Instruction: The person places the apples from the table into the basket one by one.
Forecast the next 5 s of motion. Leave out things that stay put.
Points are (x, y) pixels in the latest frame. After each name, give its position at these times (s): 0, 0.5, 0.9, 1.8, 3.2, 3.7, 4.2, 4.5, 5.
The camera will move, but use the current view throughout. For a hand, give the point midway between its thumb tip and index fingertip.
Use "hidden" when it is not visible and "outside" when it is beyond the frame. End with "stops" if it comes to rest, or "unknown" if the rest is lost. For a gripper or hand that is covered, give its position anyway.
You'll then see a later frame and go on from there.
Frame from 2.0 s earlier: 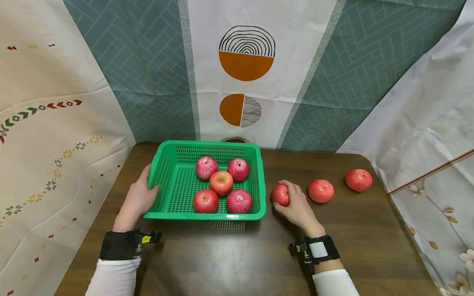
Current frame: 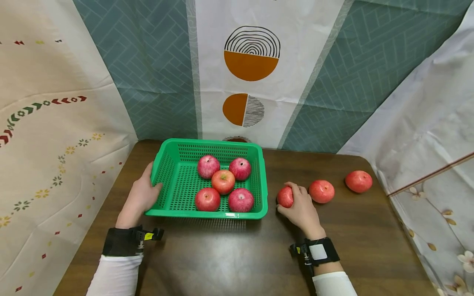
red apple: (286, 197) (288, 193) (291, 180) (226, 176) (185, 177) (184, 180) (187, 182) stops
right hand: (281, 196) (282, 191) (285, 178) (218, 177) (177, 178) (178, 181) (182, 183) stops

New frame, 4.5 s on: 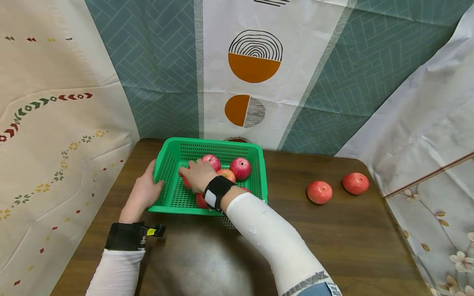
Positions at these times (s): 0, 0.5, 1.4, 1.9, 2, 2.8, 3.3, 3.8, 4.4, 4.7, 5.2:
right hand: (184, 182) (183, 183) (182, 186) (182, 185) (181, 185) (186, 183) (193, 183) (208, 182) (240, 187) (255, 190) (281, 191)

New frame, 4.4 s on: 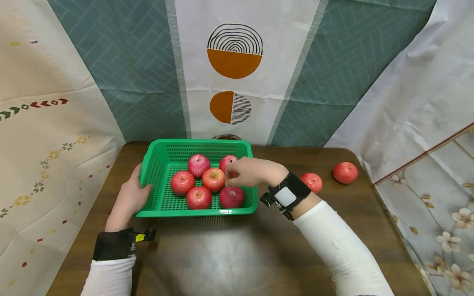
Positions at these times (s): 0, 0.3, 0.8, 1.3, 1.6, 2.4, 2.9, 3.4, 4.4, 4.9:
red apple: (312, 183) (312, 183) (312, 183) (312, 183) (312, 183) (306, 182) (305, 183) (304, 183) (302, 183) (299, 178)
right hand: (226, 186) (241, 188) (268, 187) (293, 180) (304, 175) (297, 180) (298, 184) (298, 184) (296, 184) (294, 179)

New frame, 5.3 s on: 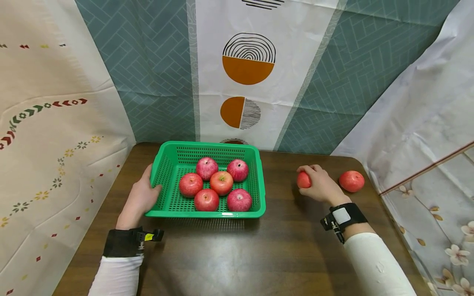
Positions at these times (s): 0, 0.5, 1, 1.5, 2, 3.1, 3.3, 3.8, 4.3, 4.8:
red apple: (304, 180) (301, 176) (290, 170) (269, 166) (246, 167) (200, 166) (193, 164) (181, 162) (178, 163) (177, 167)
left hand: (153, 174) (153, 174) (154, 173) (154, 172) (154, 172) (149, 184) stops
right hand: (298, 180) (294, 176) (283, 171) (261, 167) (239, 170) (193, 169) (186, 167) (176, 162) (171, 163) (169, 164)

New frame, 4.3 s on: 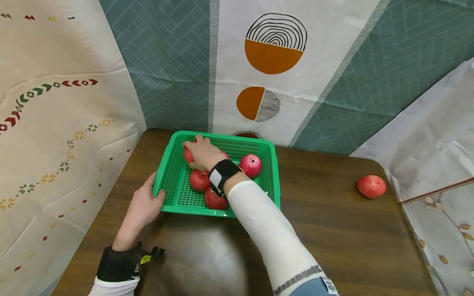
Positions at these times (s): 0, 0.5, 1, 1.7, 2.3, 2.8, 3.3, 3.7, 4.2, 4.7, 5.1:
right hand: (182, 155) (180, 155) (180, 158) (186, 160) (212, 167) (264, 165) (318, 171) (368, 172) (369, 175) stops

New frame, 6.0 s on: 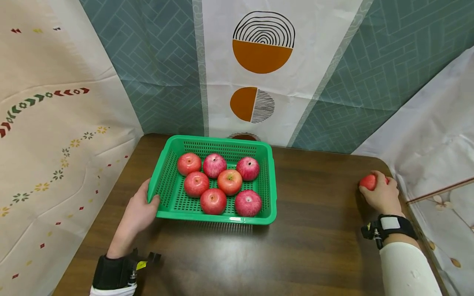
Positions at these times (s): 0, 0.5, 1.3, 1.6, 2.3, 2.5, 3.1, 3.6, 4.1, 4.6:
red apple: (369, 183) (369, 183) (370, 185) (369, 186) (317, 151) (286, 148) (187, 185) (164, 195) (166, 196) (167, 199)
right hand: (368, 180) (368, 180) (368, 183) (367, 182) (312, 148) (281, 145) (182, 187) (160, 193) stops

